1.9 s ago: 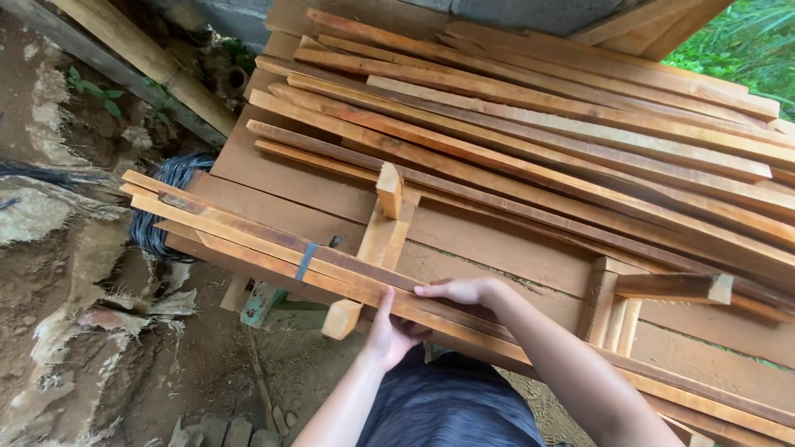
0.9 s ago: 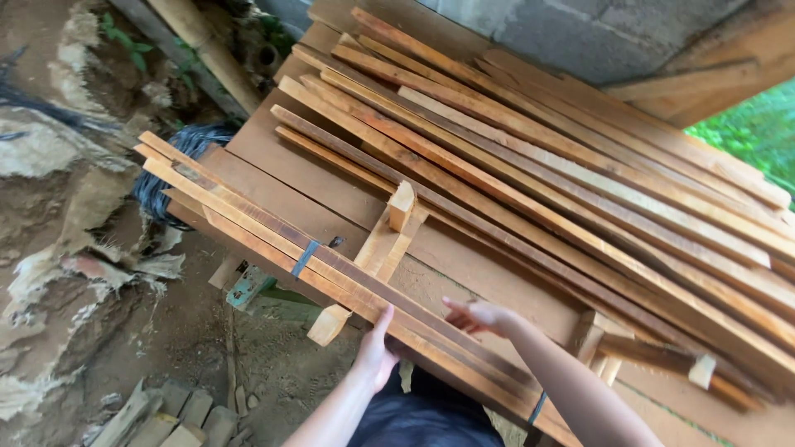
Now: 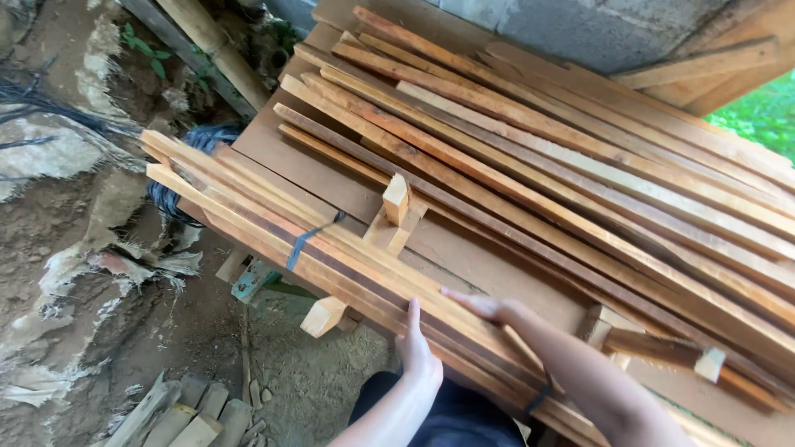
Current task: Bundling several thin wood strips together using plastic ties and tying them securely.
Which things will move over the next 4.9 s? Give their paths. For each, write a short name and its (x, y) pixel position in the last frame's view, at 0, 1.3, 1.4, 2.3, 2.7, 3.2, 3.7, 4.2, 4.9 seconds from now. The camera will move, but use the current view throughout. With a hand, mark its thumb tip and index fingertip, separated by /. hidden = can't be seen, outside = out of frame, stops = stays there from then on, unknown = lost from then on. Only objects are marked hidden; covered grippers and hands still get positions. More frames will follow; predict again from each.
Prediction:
tied bundle of wood strips: (425, 315) outside outside outside outside outside outside outside outside
left hand: (414, 305)/(413, 322) outside outside outside outside outside outside outside outside
right hand: (441, 291)/(450, 309) outside outside outside outside outside outside outside outside

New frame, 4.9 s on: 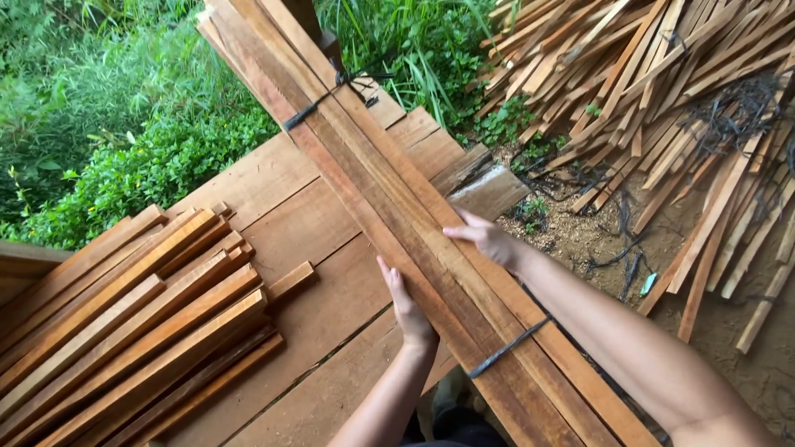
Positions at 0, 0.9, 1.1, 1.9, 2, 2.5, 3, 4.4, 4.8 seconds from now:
tied bundle of wood strips: (407, 228) (401, 216) (409, 223) (406, 216) (406, 219) (399, 220) (399, 212) (418, 227) (422, 217)
left hand: (393, 268)/(381, 250) (396, 266)/(381, 246) (403, 267)/(384, 249) (403, 286)/(401, 260) (406, 288)/(401, 261) (395, 279)/(414, 270) (399, 272)/(407, 271) (438, 300)/(433, 259) (396, 315)/(383, 267)
right hand: (442, 229)/(445, 197) (452, 214)/(446, 210) (458, 220)/(449, 212) (490, 233)/(468, 245) (490, 237)/(462, 252) (484, 265)/(486, 250) (483, 241)/(485, 238) (433, 324)/(458, 252) (412, 292)/(464, 241)

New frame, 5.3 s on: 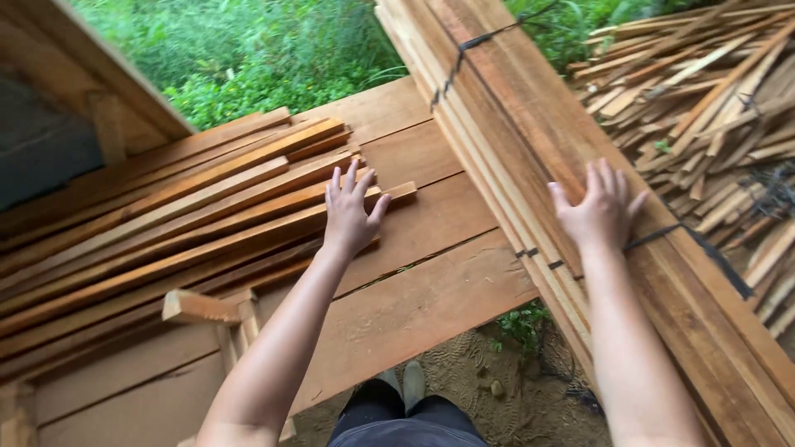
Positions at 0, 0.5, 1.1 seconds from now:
left hand: (389, 198)/(371, 173) (247, 235)/(222, 211) (85, 321)/(66, 300)
right hand: (550, 186)/(590, 162) (406, 210)/(422, 183) (207, 273)/(222, 243)

